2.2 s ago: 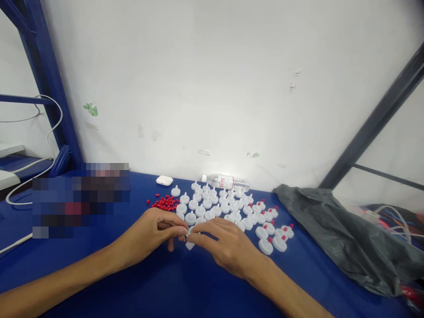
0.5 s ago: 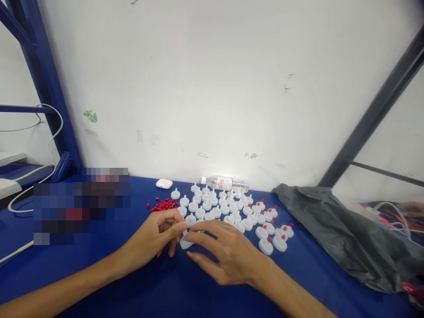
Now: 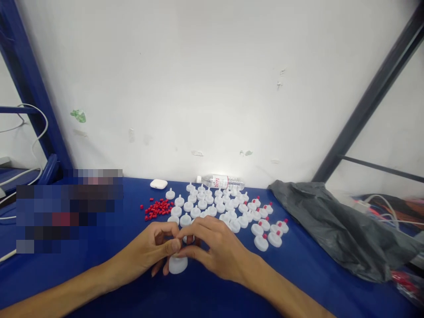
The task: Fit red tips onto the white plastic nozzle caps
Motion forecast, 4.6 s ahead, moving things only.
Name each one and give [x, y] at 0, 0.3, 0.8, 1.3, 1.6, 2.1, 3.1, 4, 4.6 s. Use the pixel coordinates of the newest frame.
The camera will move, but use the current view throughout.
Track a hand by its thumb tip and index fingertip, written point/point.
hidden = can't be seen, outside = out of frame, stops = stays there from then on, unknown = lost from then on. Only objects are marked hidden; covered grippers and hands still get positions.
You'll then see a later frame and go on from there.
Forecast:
white plastic nozzle cap: hidden hidden hidden hidden hidden [237, 209] [221, 201] [196, 237] [187, 237]
small red tip: hidden hidden hidden hidden hidden [144, 205] hidden hidden [181, 237]
left hand: [182, 243]/[175, 251] [176, 231]/[176, 248] [152, 197]/[151, 203] [143, 199]/[147, 201] [135, 202]/[143, 200] [144, 211]/[141, 208] [170, 220]/[179, 220] [176, 244]/[192, 247] [177, 239]/[181, 247]
right hand: [175, 250]/[176, 241] [175, 246]/[178, 242] [238, 187]/[236, 187] [238, 197]/[234, 199] [236, 203]/[234, 207] [236, 205]/[234, 206] [223, 202]/[223, 203] [182, 253]/[193, 242] [183, 257]/[187, 245]

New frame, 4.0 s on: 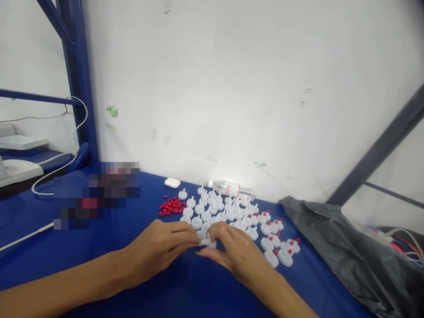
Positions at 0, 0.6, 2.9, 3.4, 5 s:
white plastic nozzle cap: hidden hidden [254, 231] [221, 224] [201, 239]
left hand: [190, 243]/[206, 249] [191, 238]/[194, 247] unknown
right hand: [196, 253]/[206, 244] [199, 256]/[202, 246] [252, 228]/[254, 229] [216, 227]/[214, 225] [204, 251]/[195, 244]

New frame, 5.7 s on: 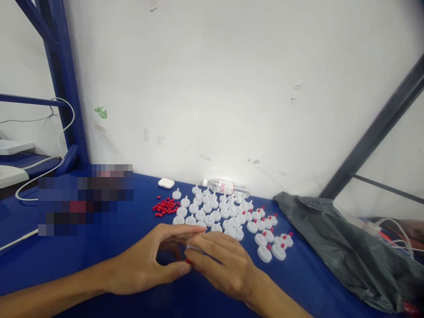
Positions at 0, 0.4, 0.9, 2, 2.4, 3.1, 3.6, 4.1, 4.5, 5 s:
white plastic nozzle cap: [191, 246] [188, 251] hidden [194, 236] hidden hidden hidden hidden hidden hidden
white plastic nozzle cap: hidden hidden hidden hidden hidden [248, 230] [238, 221] [205, 233] [201, 235] [193, 236]
small red tip: hidden hidden hidden hidden hidden hidden hidden hidden [191, 234] [220, 218]
left hand: [191, 271]/[207, 230] [184, 281]/[208, 248] [186, 279]/[206, 248] [192, 244]/[203, 216] [166, 206]/[169, 211] [168, 212]/[168, 219] [172, 209]/[171, 212] [184, 231]/[196, 230] [187, 236]/[194, 238] [180, 236]/[186, 250]
right hand: [195, 258]/[184, 256] [189, 263]/[182, 262] [193, 264]/[179, 261] [203, 236]/[196, 236] [249, 203]/[251, 209] [249, 226]/[246, 226] [238, 217]/[239, 221] [194, 247]/[196, 230] [194, 253]/[197, 242] [190, 247]/[184, 239]

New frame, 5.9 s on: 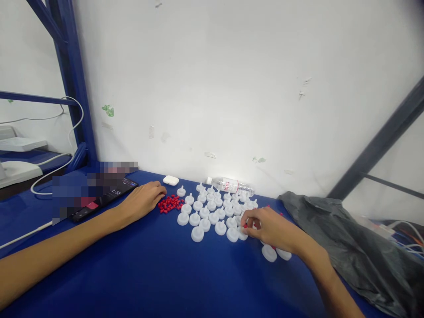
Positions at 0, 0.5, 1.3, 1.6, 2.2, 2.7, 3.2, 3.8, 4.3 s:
white plastic nozzle cap: [243, 231] [232, 222] [208, 233] [204, 233] [200, 236] [198, 242] [197, 234] [196, 237] [208, 226]
small red tip: hidden hidden [198, 235] [196, 228] hidden hidden hidden hidden [200, 222]
left hand: [167, 199]/[164, 195] [173, 191]/[175, 192] [198, 235]/[202, 236] [195, 229]/[196, 232] [195, 229]/[186, 245] [195, 231]/[177, 252] [193, 221]/[178, 243] [193, 229]/[180, 252] [184, 215]/[181, 228]
right hand: [243, 227]/[244, 232] [232, 218]/[234, 223] [201, 233]/[200, 233] [198, 242]/[195, 230] [202, 243]/[201, 238] [195, 250]/[192, 243] [198, 237]/[188, 222] [192, 245]/[185, 234] [210, 227]/[197, 222]

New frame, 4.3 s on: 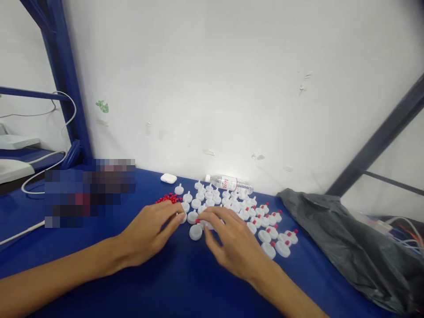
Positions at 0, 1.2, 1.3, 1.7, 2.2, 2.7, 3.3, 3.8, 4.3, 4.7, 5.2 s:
white plastic nozzle cap: [206, 224] [230, 231] stops
small red tip: [197, 221] [234, 224] stops
white plastic nozzle cap: hidden hidden hidden [227, 205] [204, 237] [202, 237] [197, 233] [229, 208] [229, 217] stops
small red tip: hidden hidden hidden hidden hidden [194, 237] [190, 232] [221, 204] [228, 210] [232, 213] [232, 213]
left hand: [181, 213]/[178, 226] [167, 205]/[167, 209] [170, 205]/[170, 209] [179, 209]/[185, 209] [190, 235]/[200, 233] [187, 235]/[203, 236] [181, 231]/[191, 244] [174, 207]/[182, 208] [159, 208]/[159, 210] [158, 208]/[160, 210] [164, 208]/[165, 213]
right hand: [208, 226]/[195, 221] [234, 207]/[233, 213] [233, 212]/[233, 213] [229, 206]/[227, 207] [188, 253]/[196, 234] [186, 251]/[194, 236] [196, 247]/[195, 246] [223, 207]/[218, 204] [229, 207]/[230, 210] [237, 202]/[237, 208] [241, 200]/[241, 205]

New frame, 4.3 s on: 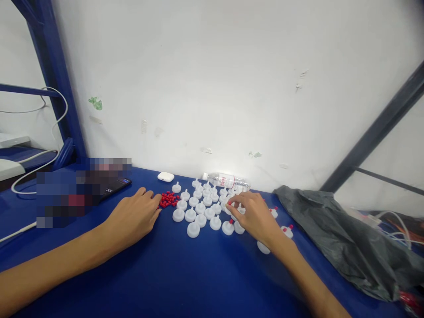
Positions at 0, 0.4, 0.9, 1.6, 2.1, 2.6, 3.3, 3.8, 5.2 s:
white plastic nozzle cap: hidden hidden [235, 200] [203, 232] [195, 227] [193, 231] [235, 205] [234, 204] hidden
left hand: [157, 207]/[156, 208] [155, 206]/[158, 209] [162, 207]/[163, 212] [190, 226]/[193, 231] [186, 225]/[190, 232] [184, 227]/[180, 245] [161, 208]/[163, 208] [161, 206]/[161, 212] [185, 230]/[192, 233]
right hand: [227, 205]/[227, 207] [235, 200]/[235, 206] [239, 198]/[239, 202] [189, 245]/[197, 230] [195, 238]/[194, 233] [190, 240]/[185, 246] [236, 198]/[238, 201] [241, 196]/[239, 199] [195, 241]/[189, 238]

